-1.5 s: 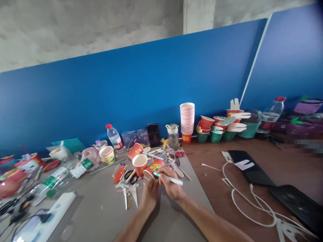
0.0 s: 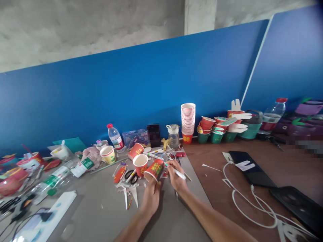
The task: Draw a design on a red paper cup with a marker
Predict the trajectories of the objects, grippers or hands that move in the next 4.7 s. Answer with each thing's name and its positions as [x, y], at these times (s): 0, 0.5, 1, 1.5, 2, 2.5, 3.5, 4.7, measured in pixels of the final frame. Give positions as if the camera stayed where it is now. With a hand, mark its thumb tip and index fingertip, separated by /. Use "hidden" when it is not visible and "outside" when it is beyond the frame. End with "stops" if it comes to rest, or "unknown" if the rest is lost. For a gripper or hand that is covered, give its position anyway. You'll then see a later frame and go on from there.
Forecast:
right hand: [169, 165]/[167, 167] [167, 167]/[165, 171] [166, 170]/[165, 175] [167, 168]/[166, 173] [169, 166]/[167, 170] [166, 170]/[164, 174] stops

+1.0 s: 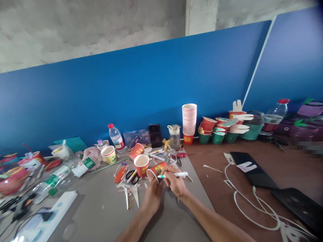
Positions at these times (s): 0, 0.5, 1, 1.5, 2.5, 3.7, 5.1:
white marker with green tip: [174, 175] [176, 170] [177, 168] [173, 173] [175, 173] [172, 175] [169, 177]

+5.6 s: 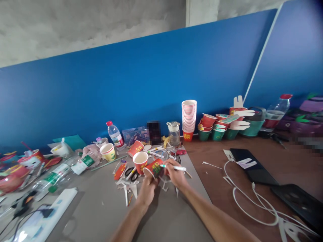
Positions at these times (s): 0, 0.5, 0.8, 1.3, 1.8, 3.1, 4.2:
left hand: [160, 179]/[163, 172] [160, 182]/[164, 175] [160, 182]/[165, 177] [158, 182]/[164, 179] stops
right hand: [167, 165]/[165, 168] [168, 164]/[166, 167] [167, 164]/[165, 167] [166, 166]/[164, 171] [162, 174]/[161, 177] [164, 168]/[161, 171] [164, 167]/[161, 171]

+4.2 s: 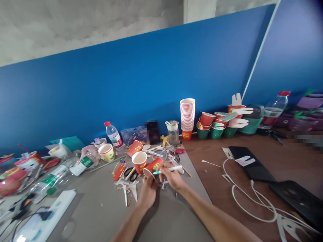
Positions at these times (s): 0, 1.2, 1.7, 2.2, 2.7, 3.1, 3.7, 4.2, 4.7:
white marker with green tip: [169, 170] [169, 170] [170, 167] [167, 172] [171, 167] [168, 171] [174, 165] [169, 169] [171, 166]
left hand: [158, 180]/[162, 180] [157, 179]/[159, 175] [158, 179]/[160, 174] [157, 178]/[160, 174] [157, 179]/[159, 172] [157, 179]/[159, 171] [158, 179]/[161, 172] [159, 178]/[160, 172] [158, 177]/[161, 178]

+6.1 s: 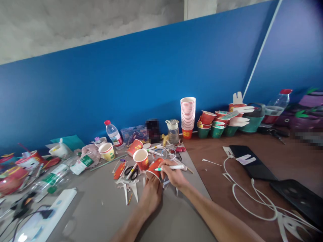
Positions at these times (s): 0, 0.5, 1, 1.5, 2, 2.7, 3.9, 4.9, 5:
white marker with green tip: [171, 167] [176, 163] [170, 169] [173, 165] stops
left hand: [161, 183]/[167, 177] [161, 185]/[166, 175] [159, 182]/[163, 177] [158, 182]/[163, 178] stops

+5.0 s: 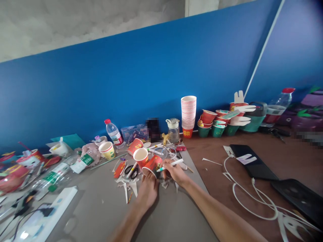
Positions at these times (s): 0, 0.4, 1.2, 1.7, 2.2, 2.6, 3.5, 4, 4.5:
white marker with green tip: [171, 165] [174, 162] [173, 163] [170, 169] [168, 173] [170, 167] [167, 172] [172, 167] [168, 170]
right hand: [162, 165]/[161, 169] [166, 160]/[165, 164] [167, 160]/[165, 161] [163, 165]/[160, 165] [161, 169]/[158, 168] [162, 167]/[159, 167] [161, 170]/[158, 170] [163, 165]/[161, 167] [162, 168]/[158, 171]

